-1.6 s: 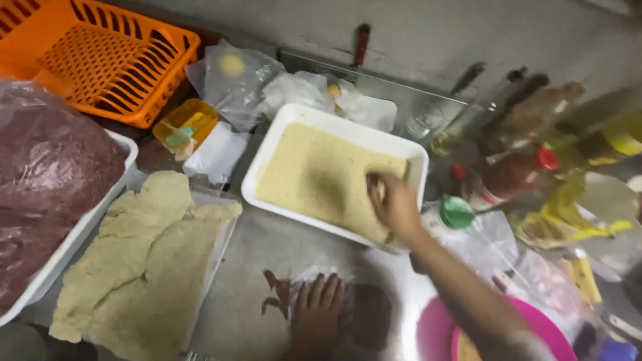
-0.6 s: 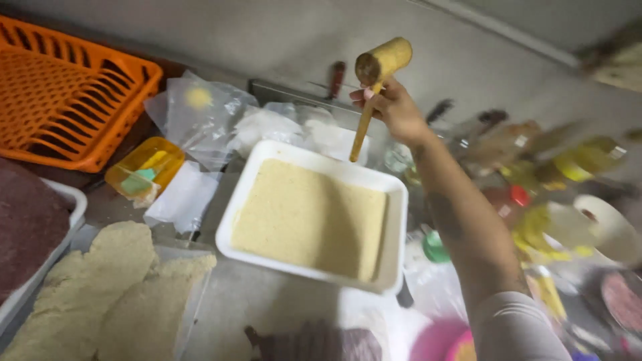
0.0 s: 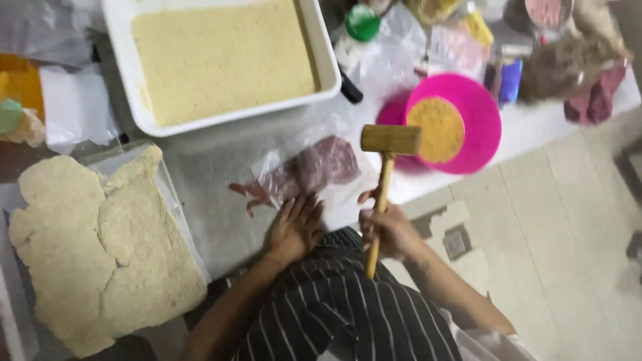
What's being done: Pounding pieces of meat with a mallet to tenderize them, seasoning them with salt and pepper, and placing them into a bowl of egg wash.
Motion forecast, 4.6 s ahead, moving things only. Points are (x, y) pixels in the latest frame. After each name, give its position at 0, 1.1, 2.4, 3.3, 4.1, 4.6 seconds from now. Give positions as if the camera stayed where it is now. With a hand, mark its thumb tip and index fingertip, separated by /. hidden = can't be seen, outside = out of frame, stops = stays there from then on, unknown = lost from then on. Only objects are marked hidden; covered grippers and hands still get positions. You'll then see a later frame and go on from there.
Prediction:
wooden mallet: (386, 175) (371, 162) (393, 189) (347, 216) (335, 172) (354, 174)
left hand: (325, 233)/(323, 202) (317, 244)/(317, 215) (316, 246)/(317, 217) (312, 247)/(310, 227) stops
right hand: (365, 211)/(361, 202) (362, 190)/(362, 198) (385, 218)/(384, 233) (361, 231)/(365, 245) (344, 198)/(350, 209) (363, 191)/(364, 204)

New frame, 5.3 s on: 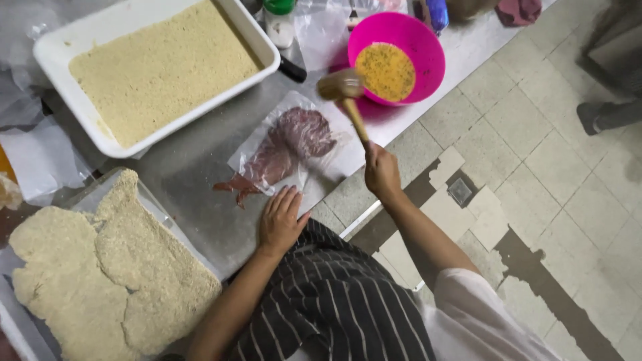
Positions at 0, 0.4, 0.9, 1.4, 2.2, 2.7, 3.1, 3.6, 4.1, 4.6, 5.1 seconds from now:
wooden mallet: (351, 108) (352, 144) (341, 154) (330, 141) (303, 114) (295, 122) (284, 157) (323, 150) (320, 162) (324, 162) (311, 181)
left hand: (309, 213)/(300, 194) (308, 214)/(299, 195) (310, 213)/(302, 195) (303, 207)/(301, 199) (298, 211)/(297, 206) (298, 208)/(299, 201) (299, 213)/(299, 208) (298, 218)/(300, 209) (288, 214)/(289, 206) (282, 212)/(284, 205) (285, 213)/(286, 217)
right hand: (365, 143)/(364, 168) (372, 167)/(375, 189) (363, 179)/(360, 184) (339, 172)/(343, 184) (317, 156)/(326, 168) (314, 153)/(323, 165) (309, 178)/(315, 181) (342, 175)/(346, 195) (354, 182)/(361, 203) (356, 180)/(364, 200) (340, 191)/(353, 205)

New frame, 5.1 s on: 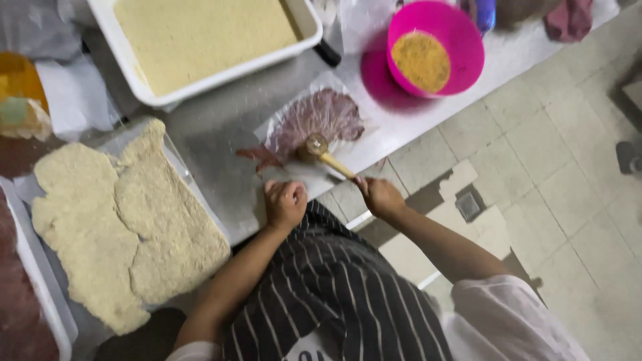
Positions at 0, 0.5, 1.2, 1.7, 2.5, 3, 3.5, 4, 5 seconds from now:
wooden mallet: (330, 159) (331, 135) (320, 112) (312, 126) (336, 152) (353, 133) (296, 146) (281, 157) (285, 169)
clear plastic sheet: (309, 124) (309, 124) (309, 124) (309, 124) (311, 130) (272, 113) (262, 158) stops
left hand: (299, 187)/(299, 191) (298, 189)/(301, 190) (298, 189)/(302, 189) (298, 190)/(302, 190) (300, 180)/(302, 164) (262, 155)/(264, 154) (294, 212)/(291, 196) (298, 231)/(299, 212) (296, 234)/(299, 221)
right hand: (358, 173)/(367, 190) (358, 158)/(360, 175) (354, 155)/(350, 159) (341, 171)/(341, 184) (370, 184)/(372, 203) (387, 188)/(378, 207) (332, 183)/(343, 194) (323, 192)/(336, 201) (332, 200)/(341, 203)

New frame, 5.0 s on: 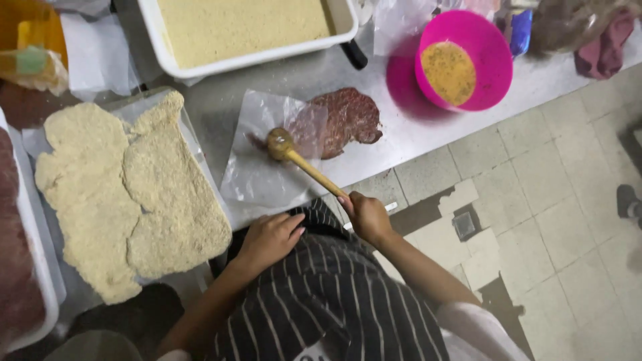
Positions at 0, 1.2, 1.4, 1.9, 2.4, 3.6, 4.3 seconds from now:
wooden mallet: (299, 160) (345, 165) (350, 171) (365, 164) (390, 131) outside outside
clear plastic sheet: (273, 148) (273, 148) (273, 148) (273, 148) (339, 165) (405, 18) (401, 43)
salt shaker with green lid: (365, 8) (365, 8) (365, 8) (365, 8) (365, 8) (365, 8) outside
left hand: (300, 228)/(305, 215) (299, 226)/(303, 213) (299, 227)/(304, 214) (300, 211)/(301, 195) (356, 224)/(361, 219) (280, 160)/(267, 142) (267, 152)/(262, 149)
right hand: (341, 199)/(350, 204) (378, 208)/(388, 219) (381, 213)/(389, 226) (392, 209)/(395, 223) (379, 201)/(374, 207) (422, 21)/(425, 21) outside

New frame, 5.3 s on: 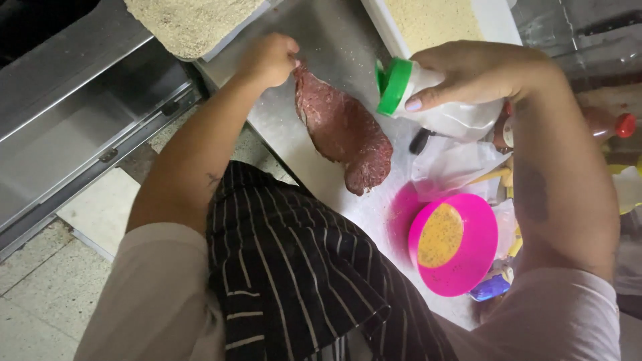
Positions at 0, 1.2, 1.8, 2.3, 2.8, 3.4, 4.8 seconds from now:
slice of raw red meat: (343, 128) (359, 144) (379, 154) (371, 151) (404, 150) (384, 135) (387, 149)
salt shaker with green lid: (439, 98) (498, 173) (497, 179) (499, 180) (537, 177) (496, 145) (494, 356)
left hand: (298, 60)/(298, 49) (345, 95)/(346, 92) (338, 137)/(345, 133) (355, 134)/(347, 135) (401, 130)/(396, 128) (329, 196)/(332, 180) (354, 104)/(356, 108)
right hand: (409, 108)/(416, 91) (476, 182)/(476, 143) (472, 193)/(469, 157) (476, 192)/(473, 157) (530, 192)/(515, 146) (470, 159)/(464, 119) outside/(508, 352)

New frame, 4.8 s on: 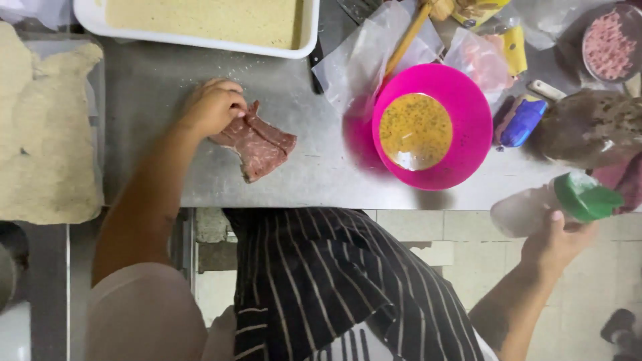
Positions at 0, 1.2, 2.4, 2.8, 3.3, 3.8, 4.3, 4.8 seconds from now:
slice of raw red meat: (256, 140) (224, 154) (487, 47) (491, 121) (430, 123) (430, 123) hidden hidden
salt shaker with green lid: (552, 204) (300, 86) (544, 178) (512, 180) (510, 168) hidden hidden hidden
left hand: (238, 111)/(245, 111) (212, 97)/(223, 96) (459, 27)/(470, 20) (501, 80)/(504, 70) (391, 121)/(399, 99) (226, 248)/(241, 222) outside outside
right hand: (556, 212)/(571, 186) (262, 118)/(285, 77) (521, 182)/(570, 174) (493, 173)/(538, 179) (489, 163)/(540, 173) (501, 159)/(526, 152) (151, 150)/(168, 113) (145, 156)/(154, 138)

